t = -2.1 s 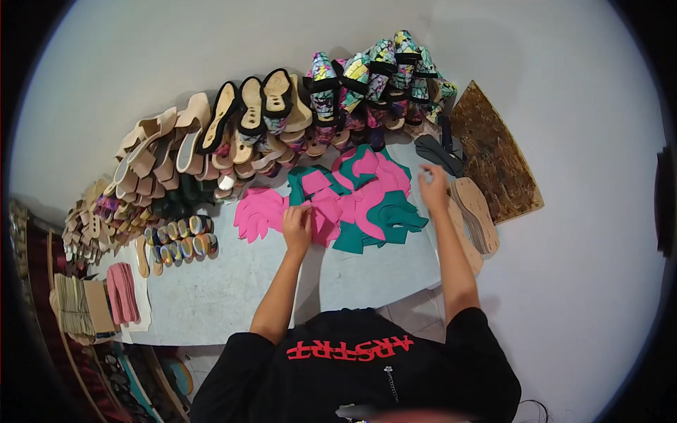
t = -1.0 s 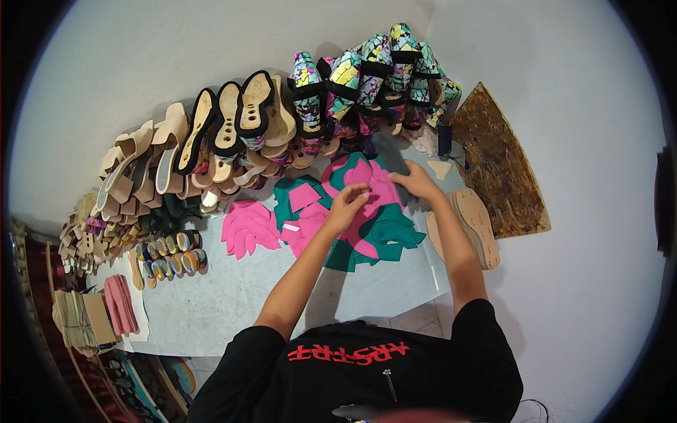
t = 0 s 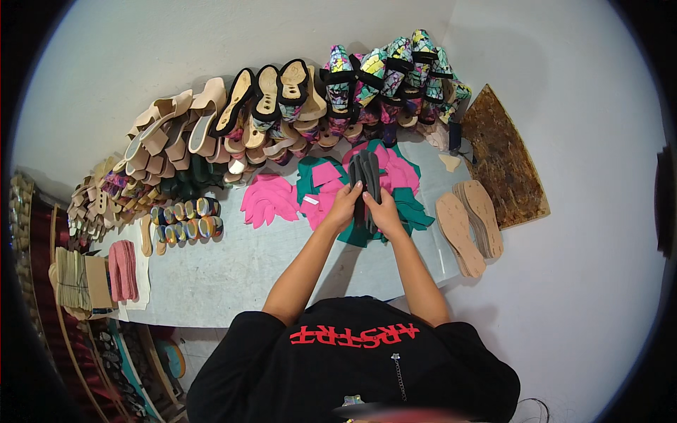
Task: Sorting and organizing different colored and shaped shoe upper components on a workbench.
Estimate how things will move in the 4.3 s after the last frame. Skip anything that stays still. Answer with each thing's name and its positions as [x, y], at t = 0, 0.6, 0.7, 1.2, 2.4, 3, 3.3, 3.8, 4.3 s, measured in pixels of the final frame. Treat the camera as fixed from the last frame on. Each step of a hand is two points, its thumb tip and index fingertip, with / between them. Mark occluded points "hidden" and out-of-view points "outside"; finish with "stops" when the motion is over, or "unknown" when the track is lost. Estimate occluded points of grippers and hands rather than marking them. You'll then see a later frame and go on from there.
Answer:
stack of dark gray insoles: [367, 188] [362, 194] [361, 194] [373, 201] [357, 225] [359, 227] [357, 227] [356, 223] [355, 221]
dark gray insole: hidden [348, 190] [343, 191] [334, 203] [329, 214] stops
left hand: [359, 182]/[368, 184] [363, 193]/[364, 192] [359, 193]/[357, 192] [340, 199]/[340, 195] [364, 204]/[358, 178] [360, 202]/[360, 186] [360, 206]/[361, 193] [355, 206]/[353, 189] [360, 201]/[353, 187]
right hand: [366, 193]/[367, 190] [356, 207]/[358, 195] [356, 208]/[356, 196] [364, 212]/[363, 205] [353, 217]/[350, 221] [354, 218]/[351, 220] [351, 222]/[349, 221] stops

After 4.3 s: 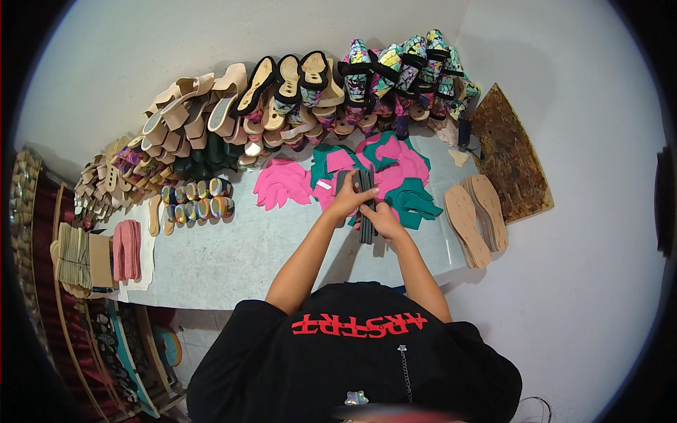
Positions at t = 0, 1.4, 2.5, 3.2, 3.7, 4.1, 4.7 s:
stack of dark gray insoles: [366, 206] [451, 156] stops
dark gray insole: [342, 195] [342, 195] [369, 189] [461, 149] [458, 148] [455, 148] hidden
left hand: [373, 185]/[366, 173] [355, 174]/[351, 165] [368, 212]/[364, 192] [355, 198]/[356, 191] [378, 199]/[380, 194] [393, 204]/[395, 199] [285, 205]/[281, 198]
right hand: [360, 207]/[358, 207] [448, 166]/[460, 158] [361, 200]/[368, 197] [460, 156]/[465, 146] [454, 161]/[462, 152] [455, 165]/[460, 157] [353, 193]/[357, 173]

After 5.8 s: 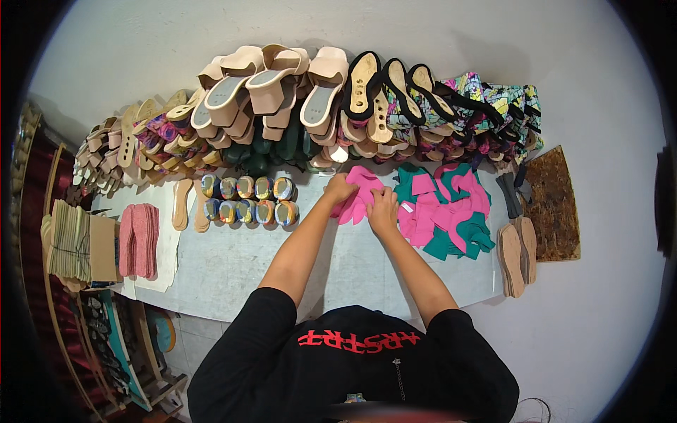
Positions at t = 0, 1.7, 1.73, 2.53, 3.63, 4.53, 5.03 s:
pile of curved pink pieces: [359, 192] [353, 260] [352, 259] [343, 263] [362, 268] stops
curved pink upper piece: hidden [403, 234] [403, 235] [385, 284] hidden hidden hidden
curved pink upper piece: hidden hidden hidden [360, 261] [388, 281] [395, 276] [406, 262]
left hand: [356, 187]/[346, 180] [347, 255]/[338, 249] [347, 254]/[338, 248] [359, 261]/[360, 257] [376, 285]/[374, 284] [382, 283]/[371, 280] [357, 253]/[351, 246]
right hand: [369, 206]/[375, 189] [409, 244]/[406, 245] [410, 246]/[407, 245] [370, 258]/[368, 252] [402, 273]/[401, 267] [401, 273]/[404, 270] [419, 268]/[425, 262]

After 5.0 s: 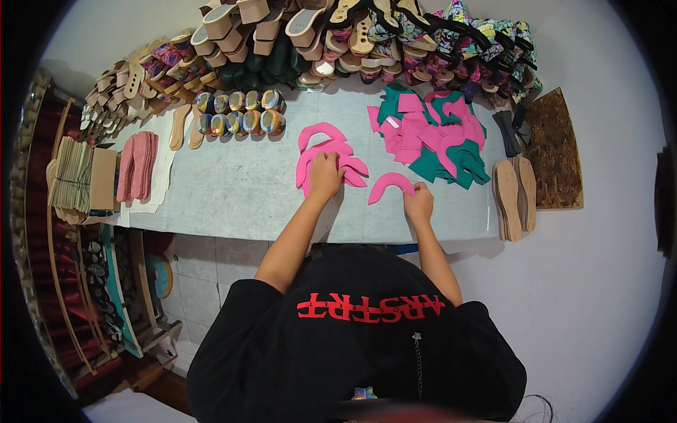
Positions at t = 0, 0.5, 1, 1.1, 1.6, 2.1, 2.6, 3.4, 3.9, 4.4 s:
curved pink upper piece: hidden [363, 164] [377, 144] [389, 146] [398, 171] [392, 179] [387, 180] [387, 180] hidden hidden
curved pink upper piece: hidden hidden hidden hidden hidden hidden hidden [374, 153] [395, 176] [395, 179]
left hand: [341, 168]/[335, 160] [357, 170]/[358, 152] [356, 189]/[355, 166] [361, 186]/[357, 167] [381, 188]/[379, 186] [371, 193]/[370, 193] [355, 179]/[352, 172] [356, 170]/[344, 164] [381, 189]/[376, 189] [379, 188]/[371, 175]
right hand: [406, 192]/[414, 188] [367, 178]/[371, 165] [386, 155]/[385, 153] [398, 158]/[396, 154] [413, 178]/[413, 177] [408, 186]/[412, 186] [396, 180]/[404, 170] [382, 160]/[385, 155] [408, 181]/[412, 177] [404, 189]/[414, 179]

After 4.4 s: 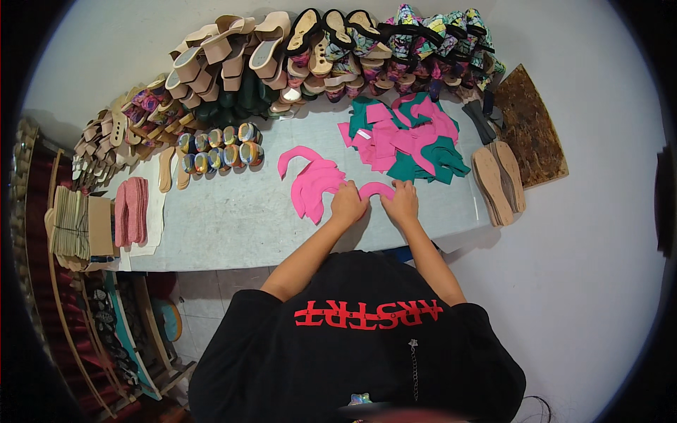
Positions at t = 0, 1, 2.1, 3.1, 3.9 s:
left hand: [362, 200]/[353, 188] [321, 202]/[313, 191] [328, 201]/[317, 172] [313, 197]/[317, 171] [324, 187]/[334, 159]
right hand: [387, 196]/[395, 185] [346, 188]/[347, 176] [339, 187]/[340, 175] [337, 188]/[342, 184] [339, 188]/[343, 186]

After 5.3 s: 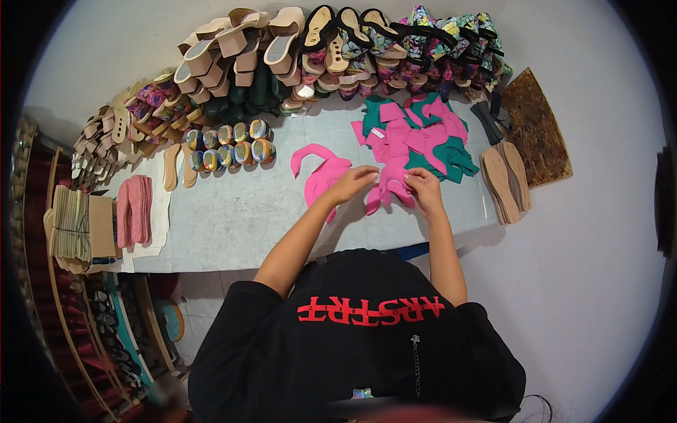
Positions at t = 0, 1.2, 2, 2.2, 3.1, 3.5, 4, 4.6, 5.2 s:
curved pink upper piece: hidden hidden [322, 174] [325, 173] [384, 163] [385, 183] [385, 187] hidden hidden
aligned stack of curved pink pieces: hidden hidden hidden hidden hidden hidden [385, 188] [386, 185] [333, 132]
left hand: [374, 179]/[374, 174] [373, 201]/[366, 192] [314, 192]/[311, 177] [319, 194]/[314, 179] [343, 180]/[338, 173] [374, 193]/[371, 191] [377, 197]/[370, 184] [377, 200]/[370, 186] [326, 146]/[325, 148]
right hand: [406, 176]/[408, 173] [402, 198]/[408, 193] [333, 180]/[329, 170] [339, 185]/[340, 179] [398, 162]/[397, 156] [400, 192]/[397, 179] [398, 199]/[408, 189] [394, 201]/[404, 190] [349, 140]/[350, 132]

